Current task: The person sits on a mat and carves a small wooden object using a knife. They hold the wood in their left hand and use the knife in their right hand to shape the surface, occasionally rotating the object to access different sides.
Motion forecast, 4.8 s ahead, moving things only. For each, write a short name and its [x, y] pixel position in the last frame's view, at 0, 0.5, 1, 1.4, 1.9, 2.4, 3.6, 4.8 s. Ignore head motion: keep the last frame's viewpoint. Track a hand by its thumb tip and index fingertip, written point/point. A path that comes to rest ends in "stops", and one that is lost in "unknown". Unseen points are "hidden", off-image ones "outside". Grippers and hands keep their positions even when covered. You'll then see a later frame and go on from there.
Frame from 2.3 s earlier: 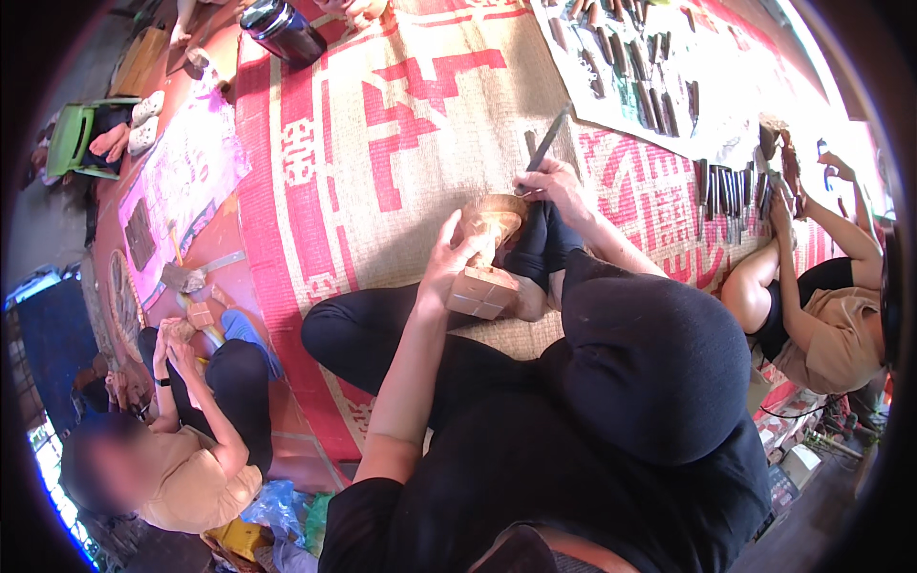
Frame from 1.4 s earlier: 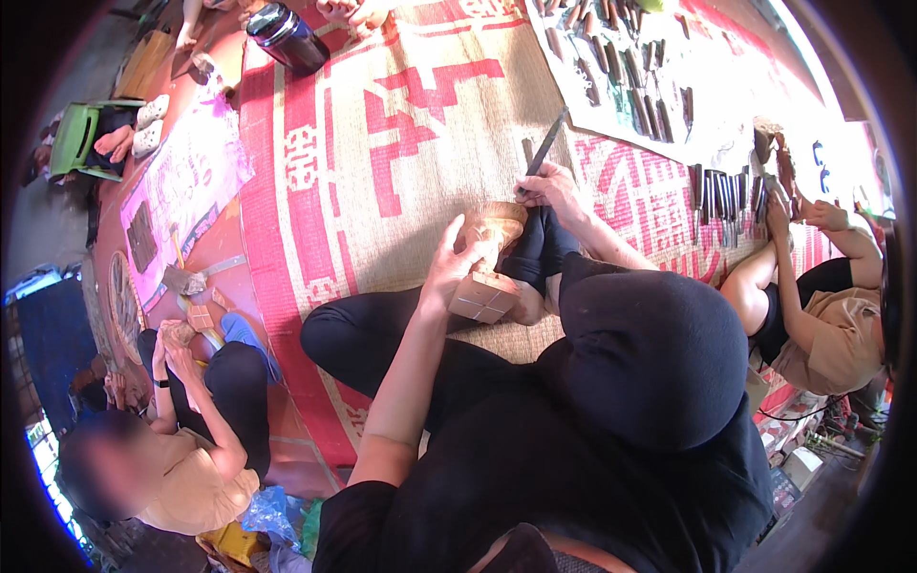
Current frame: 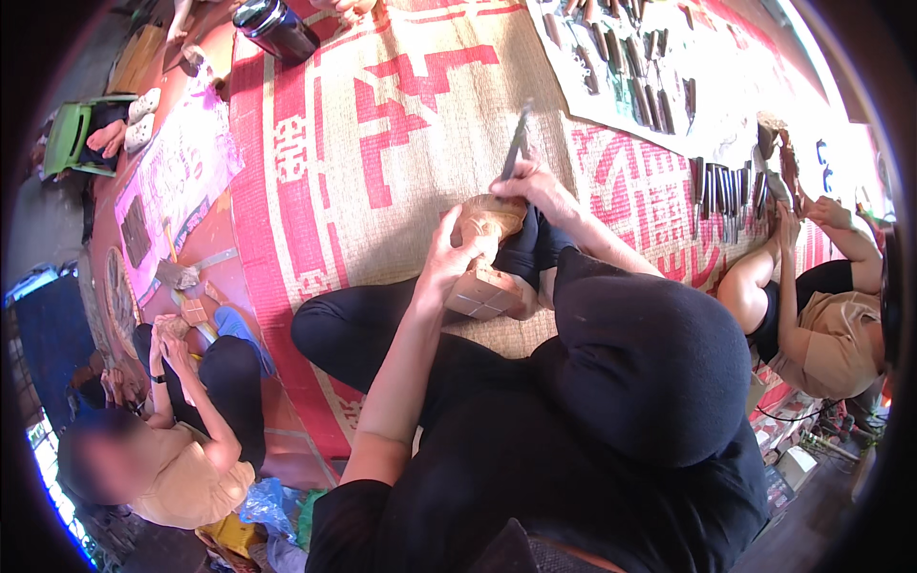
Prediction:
carved wooden figurine: [487, 255] [482, 255] [480, 252] [475, 252] [472, 251] [473, 250] [470, 249] [477, 252]
long dark carving knife: [513, 149] [512, 155] [522, 150] [517, 154] [516, 153] [538, 145] [525, 149] [520, 147]
left hand: [487, 237]/[461, 209] [482, 234]/[457, 209] [478, 231]/[457, 211] [466, 228]/[448, 210] [465, 227]/[452, 207] [466, 230]/[455, 207] [459, 228]/[445, 211] [469, 231]/[449, 210]
right hand: [501, 189]/[501, 187] [497, 190]/[505, 193] [505, 178]/[509, 180] [502, 184]/[503, 184] [500, 177]/[505, 181] [515, 167]/[516, 169] [503, 176]/[504, 176] [504, 175]/[505, 175]

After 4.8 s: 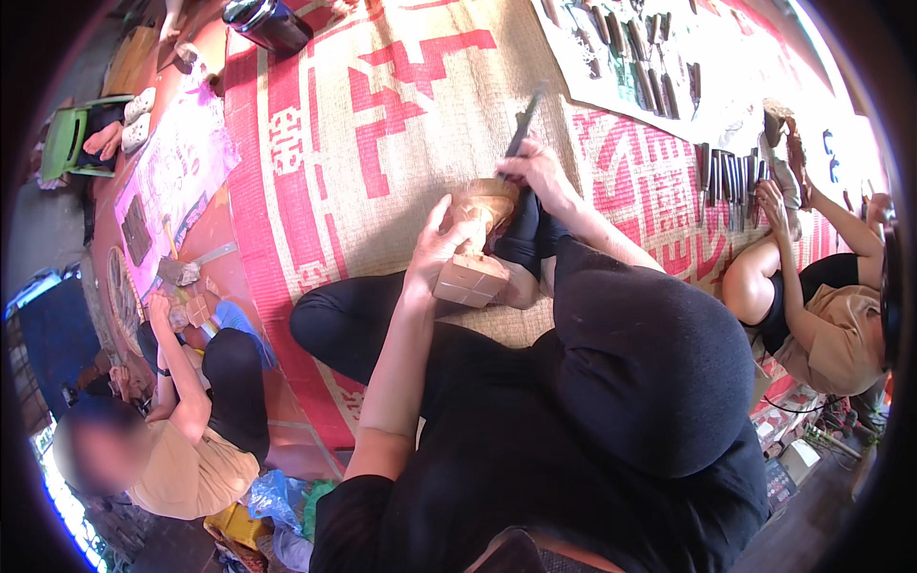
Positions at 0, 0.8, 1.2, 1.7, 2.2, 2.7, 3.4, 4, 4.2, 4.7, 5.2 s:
carved wooden figurine: [477, 241] [483, 241] [484, 242] [489, 244] [489, 244] [489, 242] [508, 239] [509, 236] [507, 238] [498, 245] [491, 244]
long dark carving knife: [520, 133] [528, 125] [520, 124] [526, 120] [510, 126] [513, 123] [523, 122] [520, 120] [503, 137] [496, 134] [500, 116]
left hand: [468, 220]/[448, 198] [479, 225]/[456, 201] [483, 224]/[459, 199] [489, 226]/[460, 197] [488, 226]/[460, 197] [491, 224]/[466, 196] [505, 220]/[472, 191] [513, 218]/[473, 187] [515, 217]/[479, 184] [503, 222]/[473, 187] [498, 227]/[467, 193]

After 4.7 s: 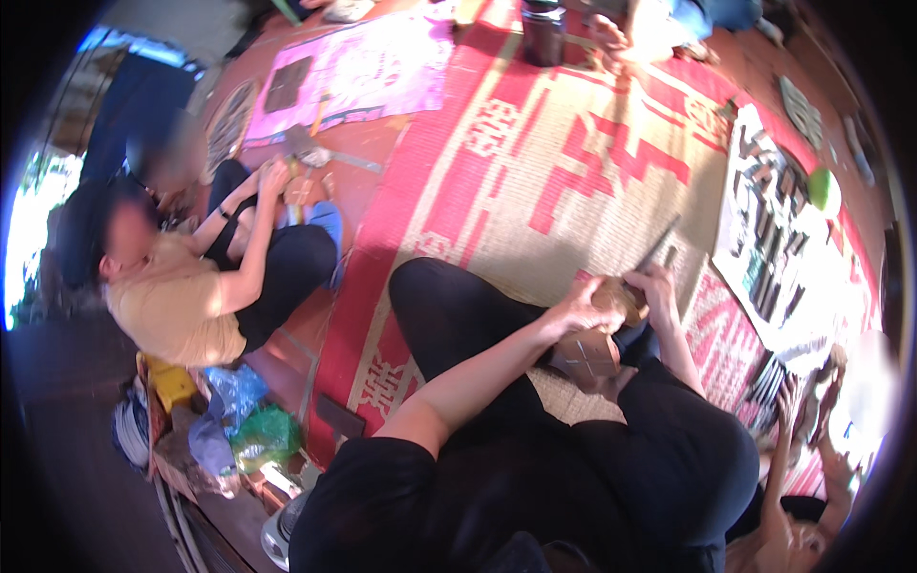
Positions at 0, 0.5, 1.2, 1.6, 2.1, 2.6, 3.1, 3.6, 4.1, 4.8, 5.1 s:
carved wooden figurine: [599, 332] [598, 328] [597, 328] [597, 326] [586, 320] [586, 311] [587, 316] [589, 322] stops
long dark carving knife: [652, 251] [663, 239] [649, 249] [648, 246] [647, 248] [654, 243] [663, 250] [669, 251] [681, 259] [684, 266] [678, 266]
left hand: [618, 318]/[608, 276] [615, 319]/[603, 278] [615, 318]/[601, 277] [611, 315]/[602, 279] [598, 309]/[597, 277] [593, 302]/[595, 276] [595, 303]/[598, 276] [602, 314]/[598, 278] stops
right hand: [630, 274]/[630, 275] [639, 261]/[639, 263] [628, 275]/[629, 277] [621, 277]/[623, 278] [624, 276]/[633, 276] [627, 267]/[632, 271] [631, 269]/[637, 273] [640, 267]/[640, 270] [650, 272]/[650, 272] [654, 276]/[654, 276] [648, 278]/[648, 280]

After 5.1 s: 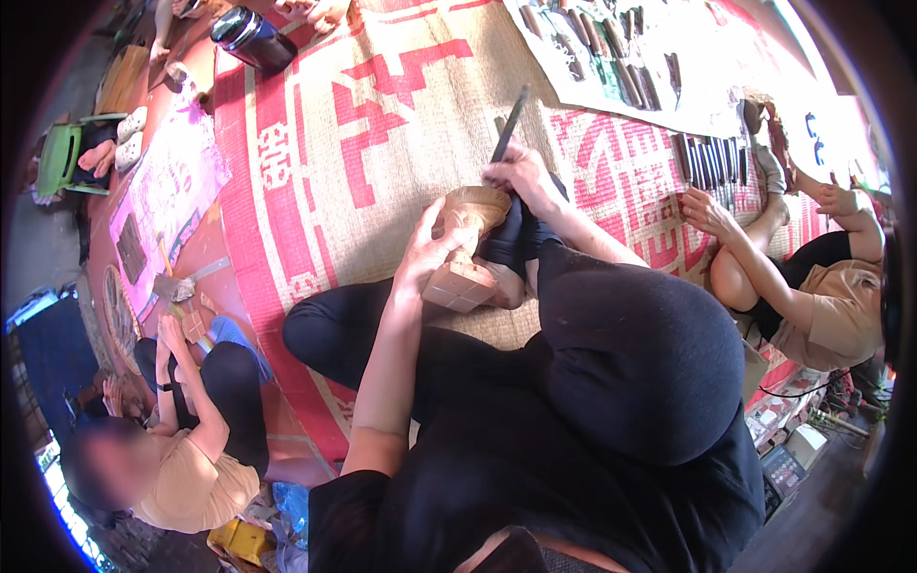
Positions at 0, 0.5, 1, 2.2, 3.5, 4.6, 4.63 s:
carved wooden figurine: [467, 248] [457, 246] [461, 248] [457, 246] [456, 245] stops
left hand: [467, 230]/[443, 202] [446, 229]/[430, 204] [454, 229]/[437, 205] [445, 228]/[431, 205] [445, 225]/[434, 203] [435, 223]/[424, 207] [435, 222]/[424, 207]

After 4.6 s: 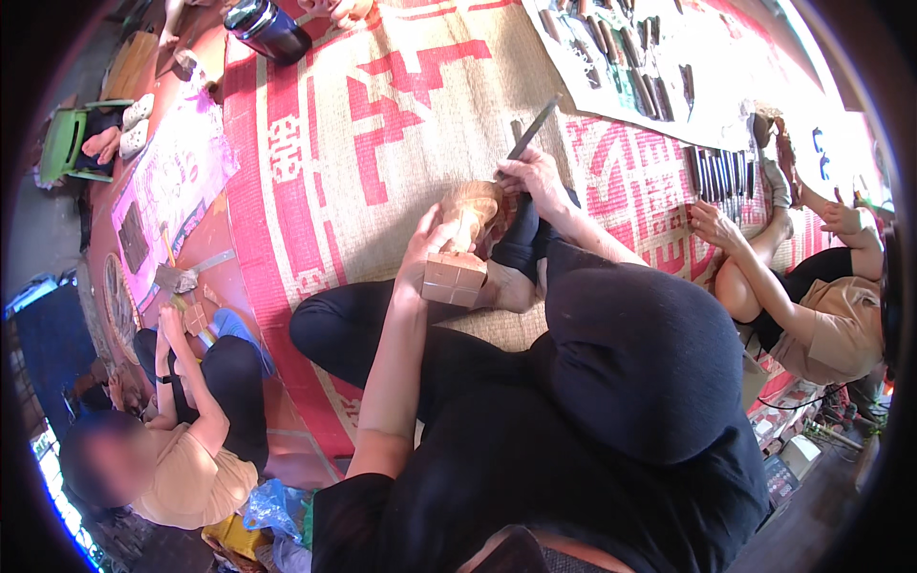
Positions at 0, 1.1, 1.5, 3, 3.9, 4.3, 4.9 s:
long dark carving knife: [527, 136] [522, 136] [534, 130] [513, 138] [529, 126] [523, 127] [507, 141]
left hand: [451, 223]/[438, 207] [446, 227]/[435, 210] [449, 226]/[438, 209] [458, 224]/[444, 204] [461, 227]/[447, 206] [470, 230]/[453, 206] [473, 231]/[453, 207]

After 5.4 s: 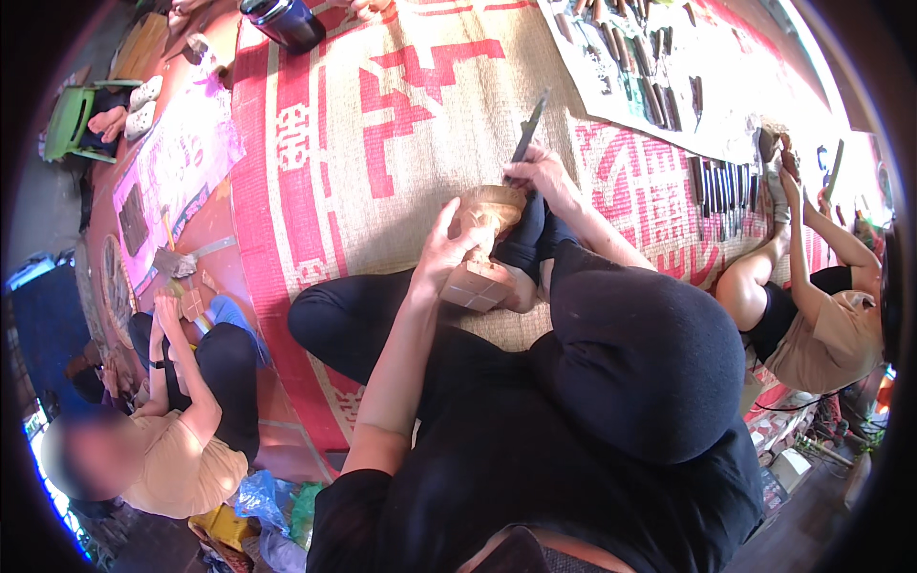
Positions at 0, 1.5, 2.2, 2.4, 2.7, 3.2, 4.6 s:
long dark carving knife: [527, 133] [527, 133] [520, 129] [508, 139] [518, 129] [511, 126] [487, 131]
left hand: [483, 230]/[458, 205] [492, 231]/[465, 202] [497, 233]/[466, 200] [499, 233]/[470, 200] [499, 235]/[468, 199] [497, 236]/[463, 201] [501, 235]/[475, 197]
right hand: [506, 172]/[505, 168] [504, 168]/[506, 169] [500, 165]/[503, 165] [495, 175]/[497, 174] [499, 164]/[501, 165] [494, 164]/[498, 164] [481, 173]/[488, 174]

